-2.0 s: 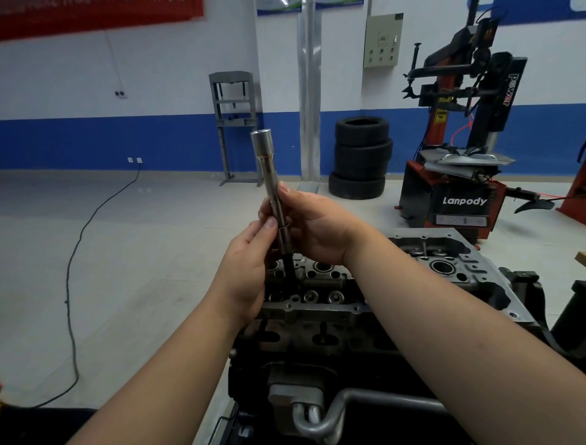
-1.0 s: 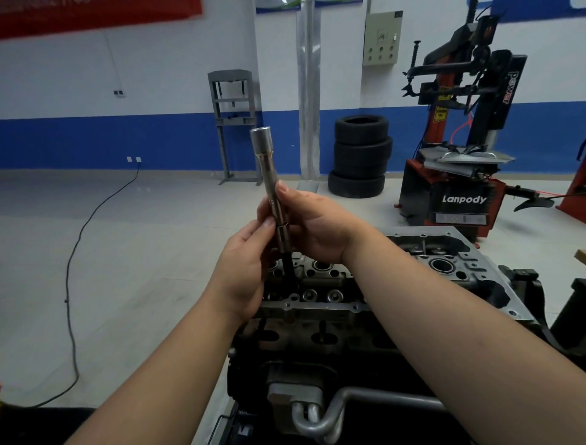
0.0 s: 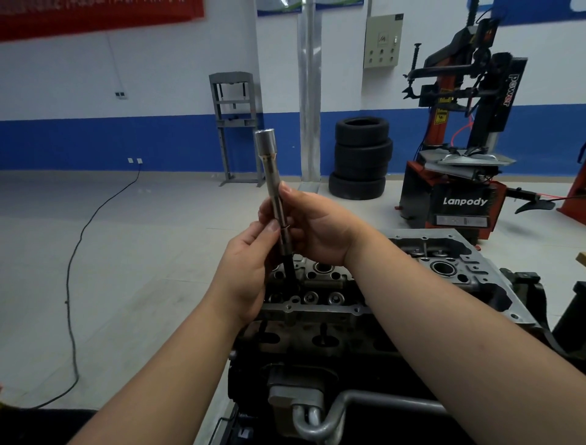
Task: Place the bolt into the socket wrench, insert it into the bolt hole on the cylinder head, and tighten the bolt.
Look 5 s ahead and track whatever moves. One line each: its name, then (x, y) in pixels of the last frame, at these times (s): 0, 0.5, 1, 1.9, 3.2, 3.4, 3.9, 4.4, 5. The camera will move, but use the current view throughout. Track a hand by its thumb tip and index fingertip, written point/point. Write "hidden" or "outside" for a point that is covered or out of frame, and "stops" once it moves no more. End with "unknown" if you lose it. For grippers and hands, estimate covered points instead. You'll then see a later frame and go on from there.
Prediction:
left hand: (278, 218)/(296, 218) (280, 223)/(296, 217) (279, 221)/(296, 215) (283, 220)/(296, 215) (280, 218)/(296, 216) (289, 223)/(295, 217) (290, 221)/(300, 216) (285, 218)/(300, 217) (283, 218)/(301, 215)

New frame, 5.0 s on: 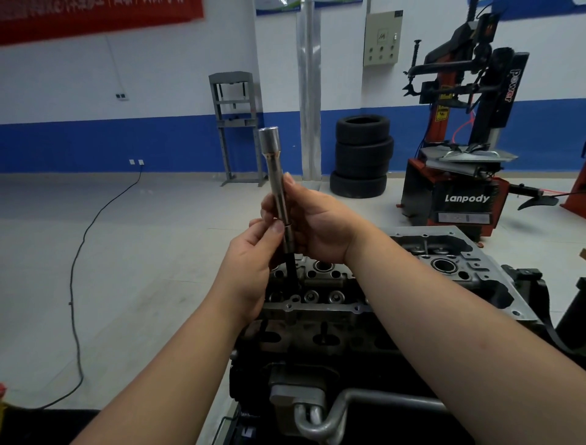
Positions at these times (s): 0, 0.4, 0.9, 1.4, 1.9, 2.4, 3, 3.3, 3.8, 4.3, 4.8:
left hand: (282, 218)/(300, 214) (282, 218)/(299, 214) (283, 219)/(298, 216) (289, 221)/(296, 219) (293, 225)/(296, 227) (291, 223)/(295, 224) (279, 222)/(297, 216) (293, 225)/(294, 223) (290, 222)/(295, 221) (287, 220)/(297, 221) (283, 218)/(299, 216)
right hand: (279, 176)/(262, 208) (278, 180)/(262, 210) (276, 183)/(258, 205) (275, 185)/(261, 206) (274, 190)/(267, 205) (275, 187)/(269, 207) (275, 183)/(263, 210) (273, 189)/(265, 208) stops

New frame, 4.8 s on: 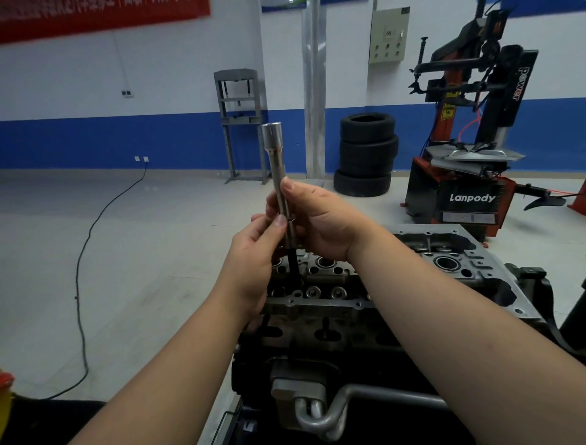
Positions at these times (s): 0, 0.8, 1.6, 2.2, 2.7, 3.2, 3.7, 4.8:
left hand: (286, 213)/(302, 212) (297, 220)/(297, 216) (283, 217)/(299, 211) (298, 219)/(298, 218) (293, 215)/(299, 210) (287, 210)/(302, 213) (283, 211)/(301, 211) (288, 220)/(296, 215)

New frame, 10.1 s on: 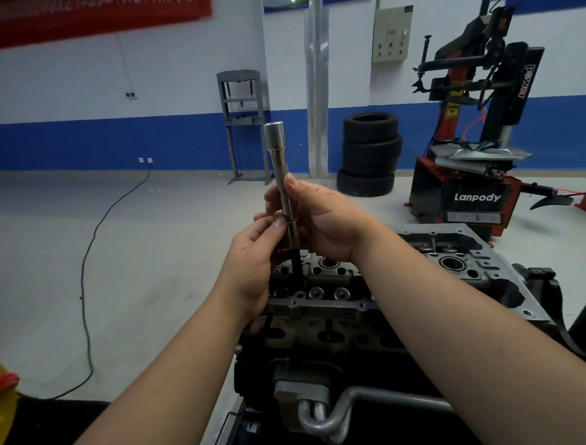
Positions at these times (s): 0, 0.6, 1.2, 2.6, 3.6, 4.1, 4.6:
left hand: (285, 214)/(303, 213) (290, 218)/(299, 220) (296, 221)/(300, 224) (293, 220)/(298, 219) (296, 225)/(300, 220) (300, 221)/(302, 220) (295, 217)/(302, 216)

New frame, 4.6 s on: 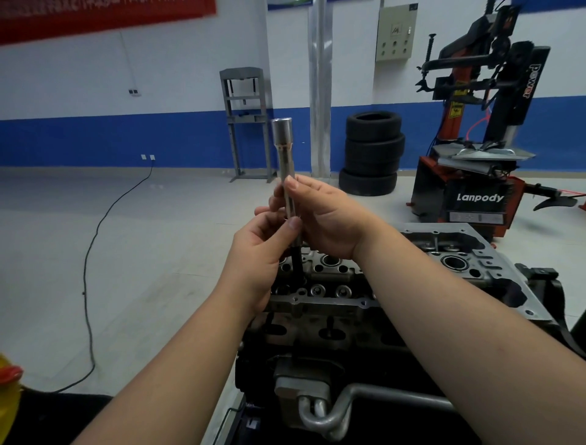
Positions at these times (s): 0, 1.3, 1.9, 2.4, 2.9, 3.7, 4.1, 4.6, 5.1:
right hand: (283, 184)/(274, 198) (282, 183)/(272, 197) (282, 186)/(276, 203) (286, 178)/(276, 196) (287, 177)/(278, 196) (286, 174)/(269, 197) (287, 175)/(269, 201) (285, 174)/(271, 200) (286, 197)/(283, 212)

